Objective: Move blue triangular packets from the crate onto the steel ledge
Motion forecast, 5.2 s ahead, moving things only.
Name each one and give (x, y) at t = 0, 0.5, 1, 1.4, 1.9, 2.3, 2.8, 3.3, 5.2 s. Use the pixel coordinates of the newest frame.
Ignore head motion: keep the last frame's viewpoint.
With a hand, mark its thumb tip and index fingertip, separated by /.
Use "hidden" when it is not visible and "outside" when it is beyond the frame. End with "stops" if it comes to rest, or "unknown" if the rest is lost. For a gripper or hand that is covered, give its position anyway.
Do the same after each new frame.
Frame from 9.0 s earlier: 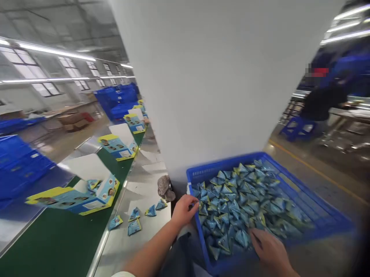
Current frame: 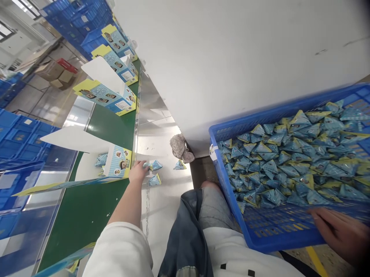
blue triangular packet: (155, 165) (162, 168) (161, 162) stops
blue triangular packet: (154, 181) (154, 181) (154, 181) (154, 181) (154, 181) (154, 181) (154, 181) (154, 181) (162, 183)
left hand: (147, 166)/(146, 163) (161, 165)/(159, 162) (158, 162)/(158, 160) (157, 160)/(158, 158) (158, 162)/(160, 161) (161, 161)/(158, 162) (160, 161)/(157, 161) (144, 156)/(143, 158) (160, 189)/(160, 188)

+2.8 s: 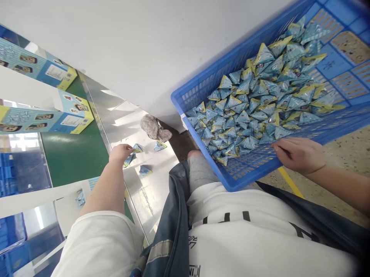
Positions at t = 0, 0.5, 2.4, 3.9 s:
left hand: (135, 151)/(133, 151) (114, 152)/(115, 154) (146, 176)/(147, 174) unknown
right hand: (275, 146)/(275, 148) (276, 146)/(274, 148) (267, 150)/(269, 154) (274, 153)/(271, 153)

